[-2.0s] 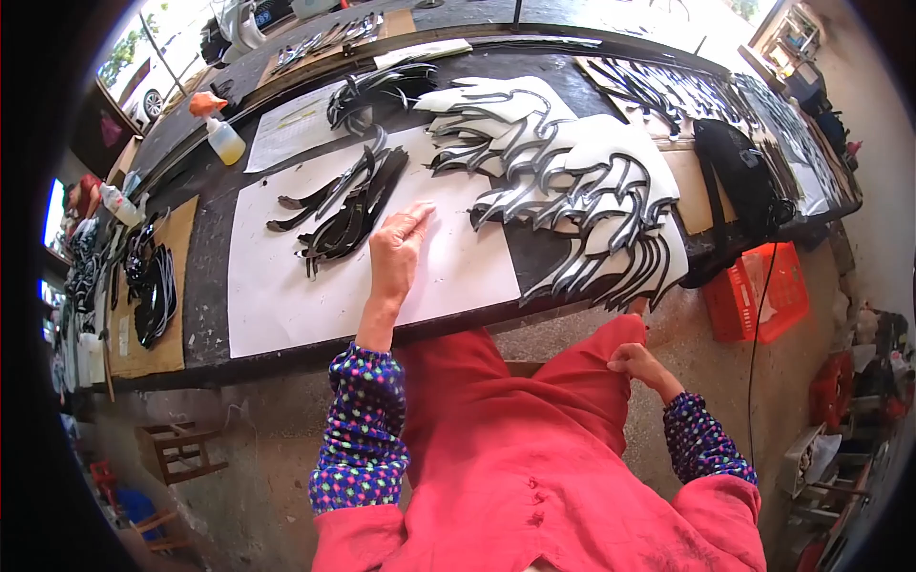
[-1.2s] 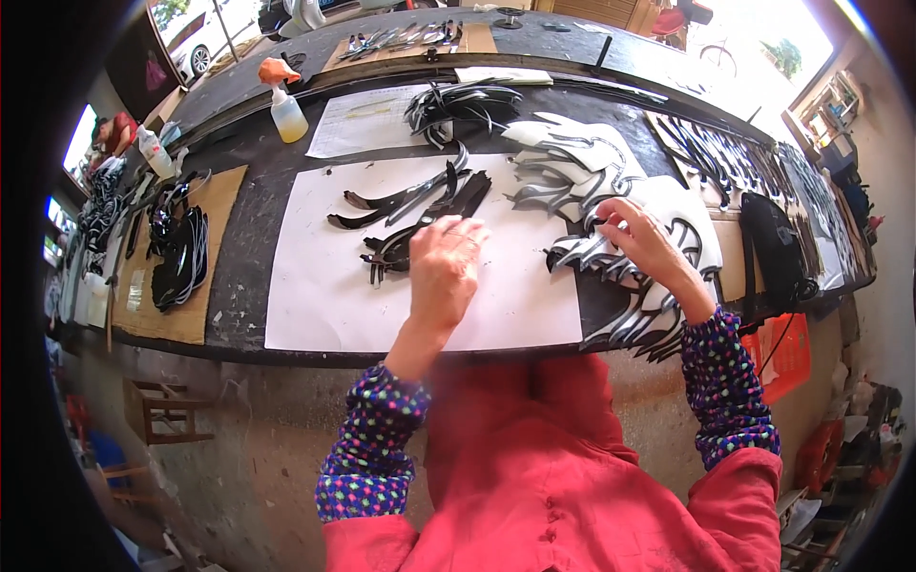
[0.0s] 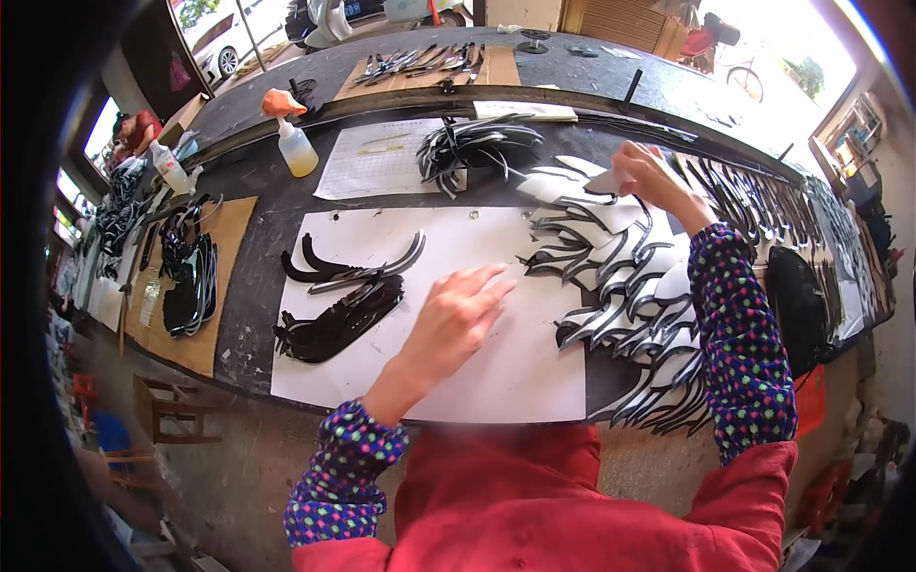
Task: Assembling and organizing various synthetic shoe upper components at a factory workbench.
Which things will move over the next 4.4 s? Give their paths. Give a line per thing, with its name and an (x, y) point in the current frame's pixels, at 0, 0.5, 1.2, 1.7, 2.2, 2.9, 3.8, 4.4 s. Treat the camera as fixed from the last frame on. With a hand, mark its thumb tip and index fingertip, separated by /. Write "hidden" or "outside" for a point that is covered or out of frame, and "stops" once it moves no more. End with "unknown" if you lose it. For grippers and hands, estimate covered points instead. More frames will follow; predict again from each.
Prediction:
black shoe upper with white backing: (613, 179) (614, 367) (503, 417) (463, 400) (459, 406) (436, 378) (529, 420) (524, 415)
curved glossy black strip: hidden hidden hidden hidden (331, 255) (210, 248) (396, 352) (401, 352)
left hand: (499, 313)/(510, 283) (586, 274)/(623, 291) (380, 316)/(371, 296) (362, 302)/(355, 288) (292, 254)/(301, 237) (253, 243)/(282, 212) (453, 368)/(464, 361) (452, 387)/(470, 375)
right hand: (622, 189)/(618, 177) (623, 384)/(621, 374) (499, 371)/(500, 357) (413, 338)/(409, 333) (413, 332)/(404, 324) (408, 304)/(411, 295) (514, 371)/(516, 365) (511, 376)/(516, 371)

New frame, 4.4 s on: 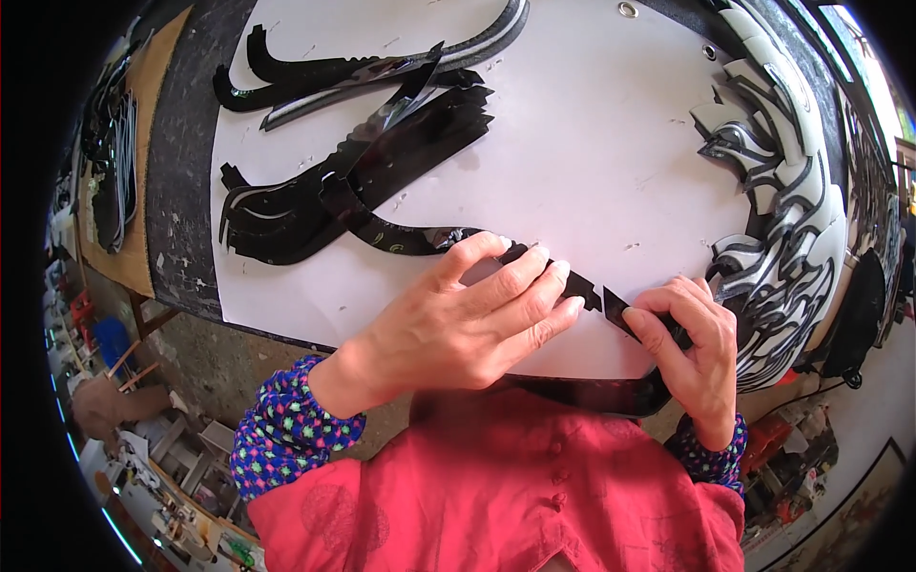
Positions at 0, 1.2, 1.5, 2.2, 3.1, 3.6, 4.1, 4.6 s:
curved glossy black strip: (447, 240) (445, 235) (444, 234) (442, 233) (443, 231) (444, 230) (451, 223) (453, 222)
right hand: (630, 319)/(640, 313) (623, 311)/(631, 311) (620, 309)/(626, 306) (618, 307)/(628, 305) (614, 305)/(628, 305) (614, 304)/(629, 304) (632, 299)/(650, 296) (639, 286)/(653, 278)

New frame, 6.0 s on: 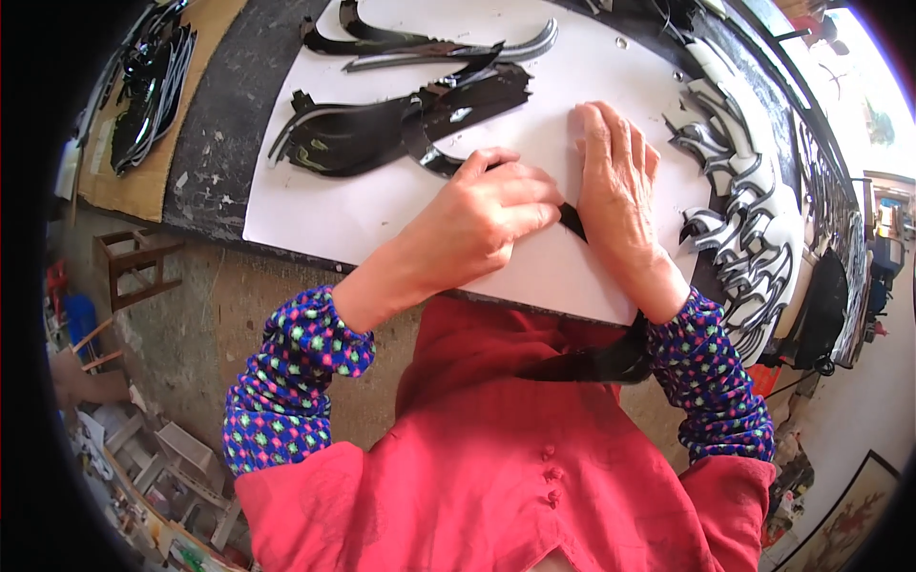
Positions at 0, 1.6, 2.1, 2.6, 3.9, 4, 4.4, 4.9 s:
curved glossy black strip: hidden hidden hidden (402, 34) (543, 194) (530, 197) (530, 202) (507, 194)
black shoe upper with white backing: hidden hidden hidden hidden (764, 150) (755, 138) (850, 119) (693, 327)
right hand: (592, 158)/(588, 102) (599, 197)/(589, 179) (535, 128)/(528, 98) (481, 158)/(472, 107) (728, 138)/(744, 112) (733, 134)/(740, 114) (878, 146)/(880, 142) (687, 273)/(682, 262)

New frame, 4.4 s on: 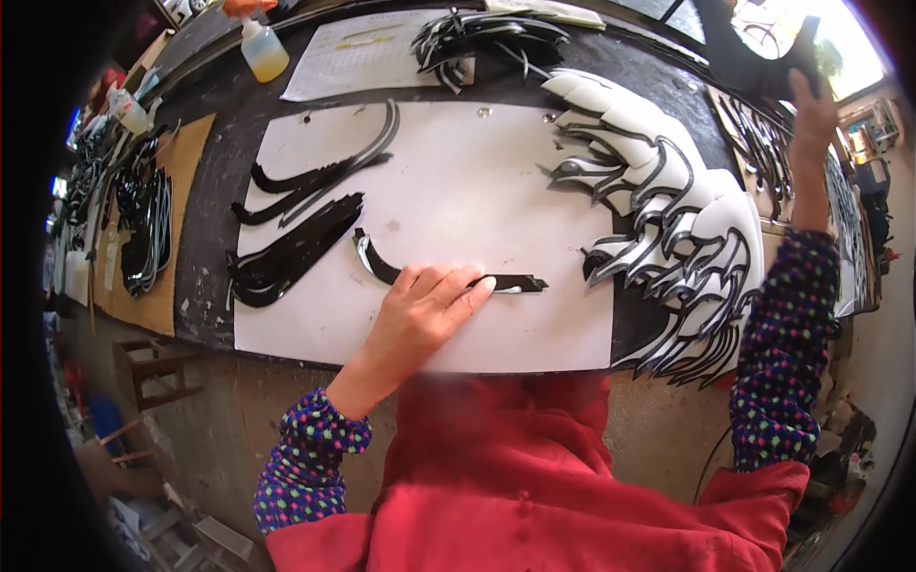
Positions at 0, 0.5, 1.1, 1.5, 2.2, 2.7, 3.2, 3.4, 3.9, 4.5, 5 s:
curved glossy black strip: (437, 283) (417, 282) (394, 290) (393, 292) (394, 291) (392, 290) (392, 293) (389, 294) (383, 286) (389, 287) (388, 305)
black shoe upper with white backing: (751, 60) (614, 352) (580, 361) (571, 363) (571, 364) (574, 367) (577, 366) (576, 366) (578, 367) (588, 365) (590, 366)
left hand: (459, 308)/(482, 283) (468, 311)/(496, 289) (451, 320)/(481, 306) (453, 320)/(483, 308) (453, 321)/(483, 307) (453, 325)/(480, 306) (453, 325)/(480, 307) (452, 325)/(478, 308) (438, 317)/(455, 307) (426, 308)/(451, 297) (428, 320)/(446, 315)
right hand: (789, 68)/(793, 63) (595, 304)/(589, 294) (549, 315)/(548, 299) (540, 308)/(553, 304) (544, 307)/(552, 304) (543, 305)/(555, 303) (544, 306)/(553, 303) (540, 308)/(549, 304) (537, 305)/(549, 304) (531, 306)/(548, 305) unknown

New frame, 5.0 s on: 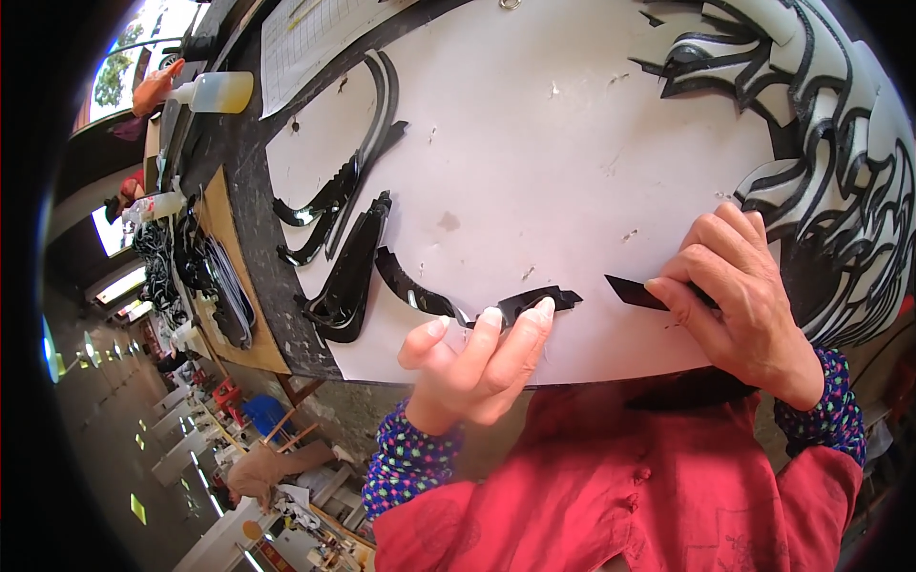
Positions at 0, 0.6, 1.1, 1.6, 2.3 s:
curved glossy black strip: (469, 317) (471, 316) (478, 322) (469, 349) (491, 377)
left hand: (524, 318)/(544, 311) (522, 323)/(539, 313) (525, 342)/(553, 314) (530, 357)/(552, 331) (461, 360)/(448, 365)

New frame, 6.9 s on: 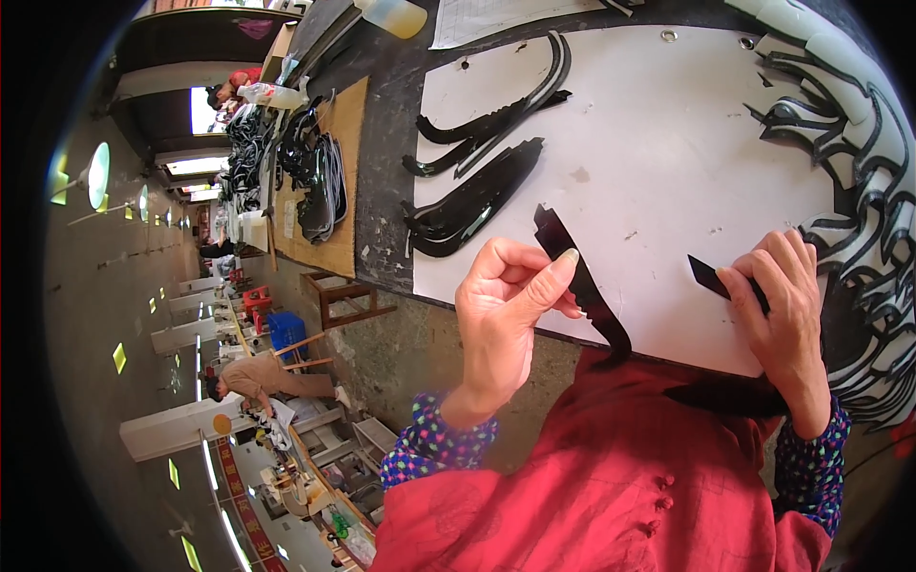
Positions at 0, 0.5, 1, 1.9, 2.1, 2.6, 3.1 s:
curved glossy black strip: (590, 293) (587, 286) (590, 285) (596, 283) (612, 262) (652, 260) (652, 258)

